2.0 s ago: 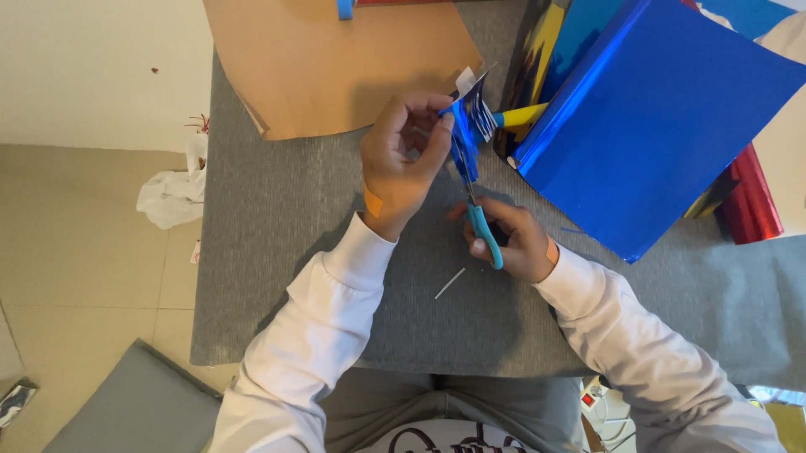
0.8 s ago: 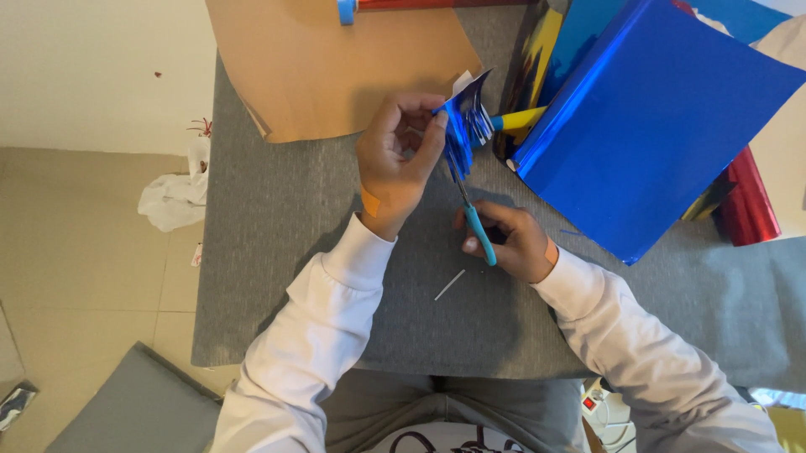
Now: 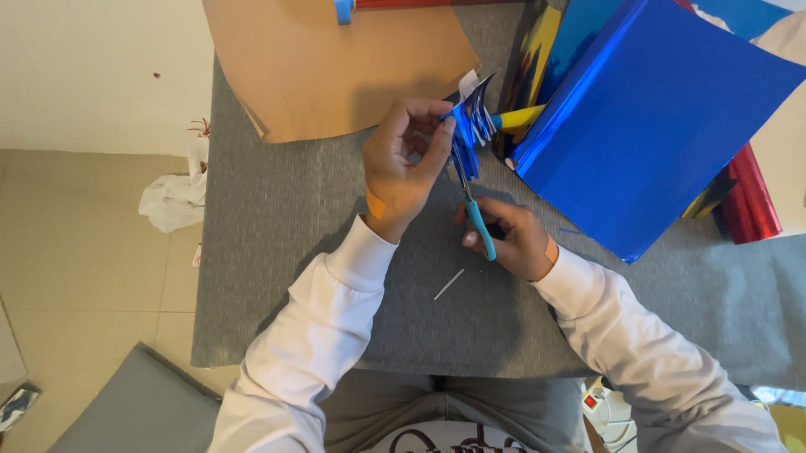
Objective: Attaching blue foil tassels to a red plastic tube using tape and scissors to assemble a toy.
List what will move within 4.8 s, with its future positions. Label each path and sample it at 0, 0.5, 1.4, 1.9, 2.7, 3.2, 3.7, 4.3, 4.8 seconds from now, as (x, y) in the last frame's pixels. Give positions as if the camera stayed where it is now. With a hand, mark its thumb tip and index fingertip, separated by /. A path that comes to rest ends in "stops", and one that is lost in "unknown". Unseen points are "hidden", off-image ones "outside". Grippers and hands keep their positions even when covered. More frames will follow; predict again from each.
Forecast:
teal-handled scissors: (472, 205) (472, 214) (470, 212) (474, 207) (476, 203) (476, 204) (477, 202) (462, 208) (480, 235)
blue foil fringe strip: (469, 128) (460, 127) (464, 128) (474, 131) (476, 135) (477, 143) (480, 142) (454, 125) (486, 146)
left hand: (449, 123)/(447, 112) (431, 110)/(435, 100) (439, 113)/(443, 105) (457, 127)/(459, 118) (455, 125)/(456, 115) (458, 126)/(452, 107) (458, 124)/(449, 103) (421, 106)/(414, 87) (481, 160)/(484, 127)
right hand: (460, 241)/(457, 219) (463, 247)/(454, 222) (462, 244)/(452, 220) (464, 237)/(453, 211) (462, 236)/(458, 216) (461, 233)/(457, 209) (460, 232)/(459, 211) (478, 234)/(489, 223) (522, 181)/(530, 140)

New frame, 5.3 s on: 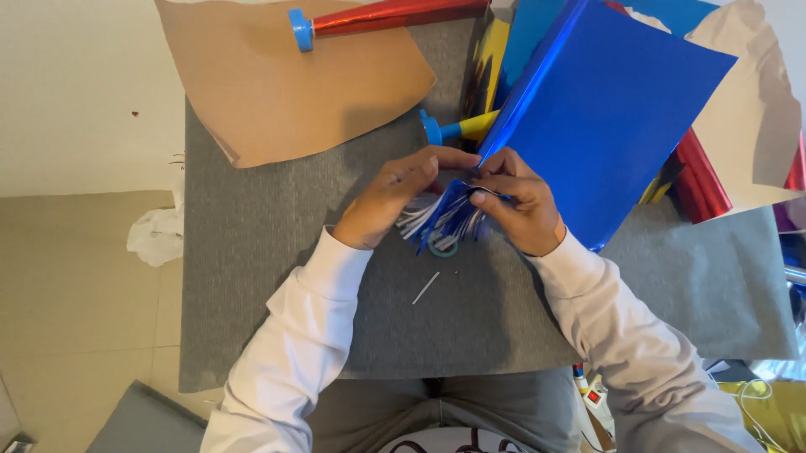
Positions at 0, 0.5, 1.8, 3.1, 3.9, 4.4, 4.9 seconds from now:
blue foil fringe strip: (451, 210) (462, 189) (466, 209) (487, 241) (499, 342) (465, 287) (454, 283)
large blue foil sheet: (602, 111) (602, 111) (602, 111) (602, 111) (602, 111) (602, 111) (620, 105)
left hand: (437, 156)/(475, 160) (454, 174)/(454, 161) (467, 204)/(464, 197) (441, 158)/(474, 200) (448, 345)/(420, 350) (405, 274)/(401, 278) (437, 191)/(434, 185)
right hand: (471, 197)/(471, 192) (489, 166)/(492, 169) (464, 194)/(468, 186) (497, 215)/(494, 208) (548, 315)/(524, 293) (515, 247)/(506, 225) (482, 170)/(500, 162)

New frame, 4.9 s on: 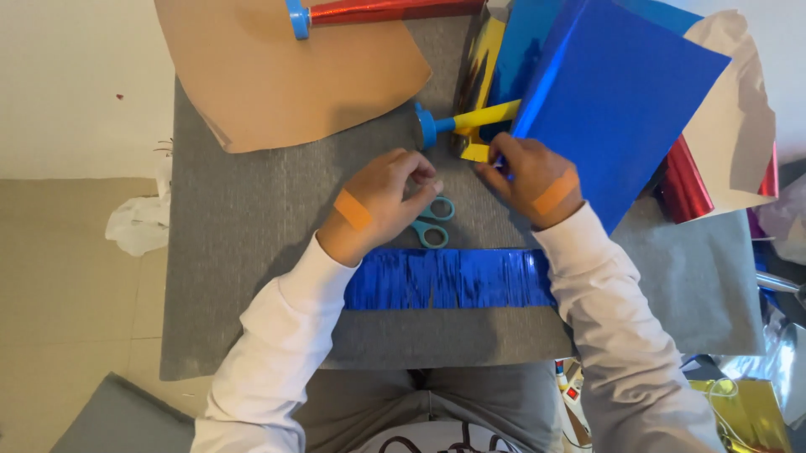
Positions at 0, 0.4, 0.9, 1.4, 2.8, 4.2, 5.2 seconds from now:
large blue foil sheet: (615, 107) (618, 68) (604, 59) (598, 70) stops
white tape roll: hidden (543, 146) (536, 141) (441, 133) (450, 153) (451, 150) (464, 154)
left hand: (434, 186)/(430, 180) (427, 177)/(424, 169) (431, 178)/(426, 172) (444, 174)/(452, 145) (446, 175)/(459, 178) (461, 190)/(463, 183) (467, 200)/(462, 188)
right hand: (477, 167)/(496, 159) (567, 129)/(553, 124) (530, 158)/(542, 153) (457, 171)/(460, 163) (459, 188)/(459, 197) (459, 187)/(459, 166) (468, 190)/(461, 189)

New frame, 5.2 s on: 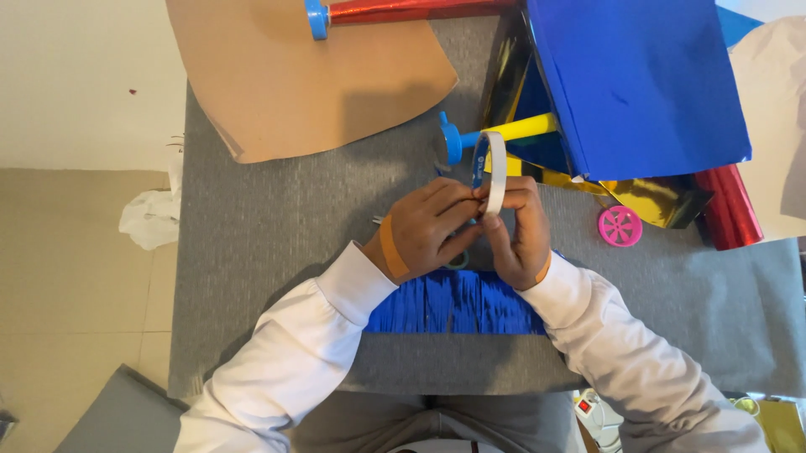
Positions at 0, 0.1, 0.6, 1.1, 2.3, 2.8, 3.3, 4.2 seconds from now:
right hand: (493, 213)/(485, 210) (496, 214)/(486, 208) (515, 207)/(499, 203) (483, 214)/(486, 206) (517, 214)/(500, 207) (506, 221)/(492, 208) (492, 225)/(490, 204) (489, 209)/(479, 207)

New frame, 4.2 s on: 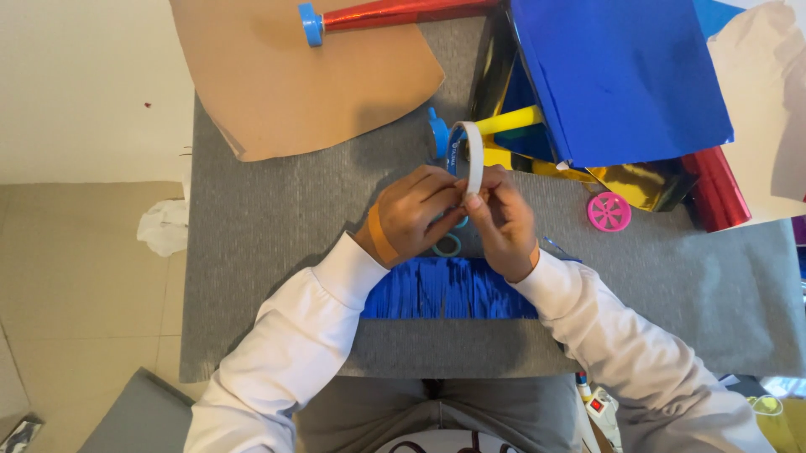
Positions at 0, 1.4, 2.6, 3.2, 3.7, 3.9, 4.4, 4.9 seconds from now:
white tape roll: (466, 161) (485, 173) (478, 175) (481, 172) (448, 171) (446, 177) stops
left hand: (473, 210)/(462, 200) (476, 207)/(480, 200) (473, 208)/(479, 198) (474, 205)/(475, 187) (452, 189)/(465, 168) (452, 189)/(460, 173) (462, 199)/(464, 182) (458, 194)/(462, 178)
right hand: (473, 194)/(465, 194) (501, 193)/(473, 213) (493, 206)/(469, 216) (495, 197)/(465, 212) (458, 211)/(446, 206) (461, 209)/(441, 210) (465, 204)/(453, 218) (459, 209)/(442, 215)

